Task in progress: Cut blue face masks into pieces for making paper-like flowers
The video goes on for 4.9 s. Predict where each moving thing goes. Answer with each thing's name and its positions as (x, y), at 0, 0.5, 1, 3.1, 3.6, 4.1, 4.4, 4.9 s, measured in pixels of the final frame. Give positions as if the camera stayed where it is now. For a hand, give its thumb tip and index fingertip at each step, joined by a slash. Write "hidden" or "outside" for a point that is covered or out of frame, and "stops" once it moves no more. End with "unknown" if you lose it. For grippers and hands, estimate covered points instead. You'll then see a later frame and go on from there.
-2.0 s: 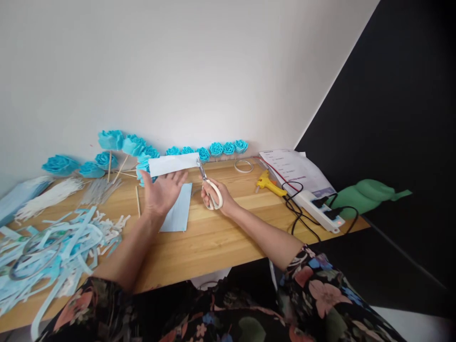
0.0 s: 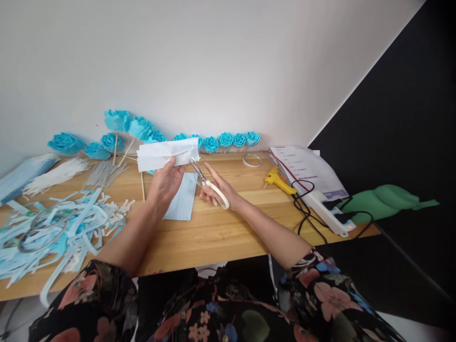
pale blue pleated face mask: (168, 154) (171, 153) (172, 158) hidden (163, 157) (161, 161) (167, 164) (166, 165)
left hand: (174, 155)/(164, 139) (176, 156)/(171, 142) (172, 154)/(174, 153) unknown

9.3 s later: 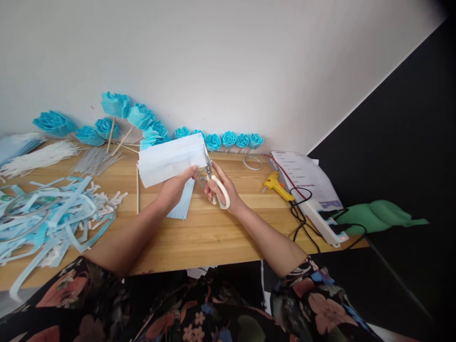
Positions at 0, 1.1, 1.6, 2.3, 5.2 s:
pale blue pleated face mask: (172, 160) (168, 159) (173, 162) (173, 161) (182, 164)

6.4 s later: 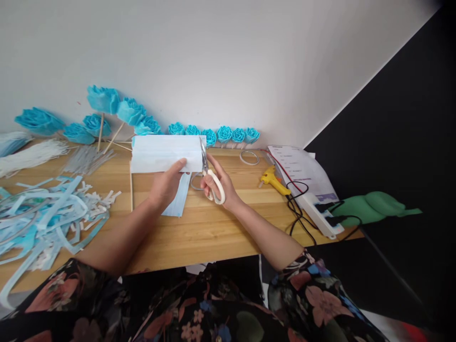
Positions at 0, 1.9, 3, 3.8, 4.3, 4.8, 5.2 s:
white-handled scissors: (209, 173) (208, 173) (202, 180) (206, 178) (232, 158) (224, 178) (232, 182)
pale blue pleated face mask: (168, 154) (164, 150) (145, 132) (154, 136) (137, 131) (149, 124) (162, 139)
thin blue mask edge strip: hidden (189, 186) (189, 186) (189, 186) (189, 186) (210, 177) (212, 183)
left hand: (188, 158)/(185, 155) (177, 149)/(173, 143) (170, 142)/(164, 145) (177, 150)/(171, 145) (163, 144)/(164, 142) (173, 141)/(169, 136) (179, 151)/(172, 148)
right hand: (201, 175)/(205, 154) (200, 174)/(208, 153) (195, 183)/(199, 162) (200, 178)/(201, 157) (222, 163)/(220, 153) (224, 180)/(219, 173) (228, 183)/(217, 184)

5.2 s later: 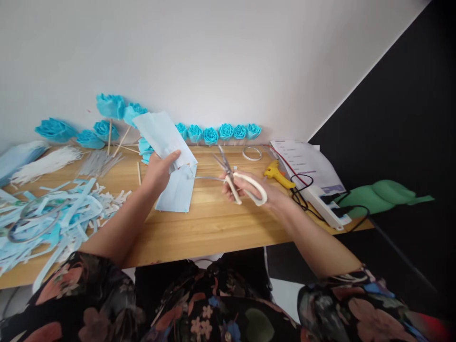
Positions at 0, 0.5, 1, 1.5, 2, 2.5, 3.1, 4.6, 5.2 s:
white-handled scissors: (234, 177) (208, 181) (208, 175) (209, 176) (208, 177) (207, 177) (206, 180) stops
pale blue pleated face mask: (166, 140) (158, 142) (166, 147) (165, 146) (165, 145) (164, 144) (166, 146) (170, 148) (167, 150)
thin blue mask edge strip: (216, 179) (233, 174) stops
left hand: (182, 150)/(176, 148) (179, 153)/(176, 151) (187, 160)/(183, 153) (187, 160)/(182, 153) (185, 159)/(182, 152) (183, 158)/(180, 151) (185, 158)/(184, 152) (192, 164)/(188, 158) (186, 160)/(182, 154)
right hand: (231, 177)/(221, 180) (201, 176)/(194, 184) (202, 174)/(195, 174) (203, 177)/(196, 175) (201, 179)/(194, 174) (201, 182)/(194, 175) (199, 184)/(193, 177) (199, 184)/(193, 179) (196, 185)/(196, 182)

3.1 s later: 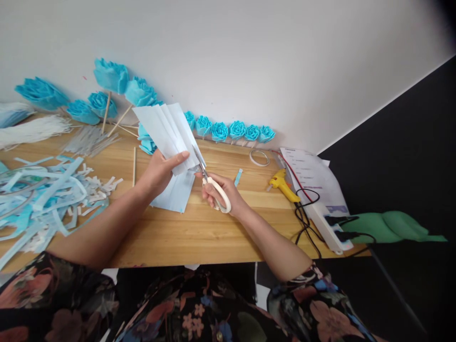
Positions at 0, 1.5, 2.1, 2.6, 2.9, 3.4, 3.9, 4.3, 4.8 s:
pale blue pleated face mask: (170, 135) (174, 137) (170, 140) (177, 143) (178, 144) (179, 144) (179, 145) (175, 145) (180, 151)
left hand: (190, 153)/(189, 145) (197, 160)/(193, 152) (191, 155)/(187, 147) (198, 161)/(193, 153) (199, 162)/(194, 155) (198, 162)/(194, 154) (197, 159)/(193, 152) (190, 155)/(187, 147) (194, 159)/(190, 150)
right hand: (201, 185)/(195, 175) (201, 184)/(194, 176) (198, 185)/(197, 180) (201, 184)/(197, 181) (202, 184)/(200, 184) (201, 183)/(199, 185) (199, 185)/(200, 186) (199, 185)/(197, 182) (201, 184)/(196, 180)

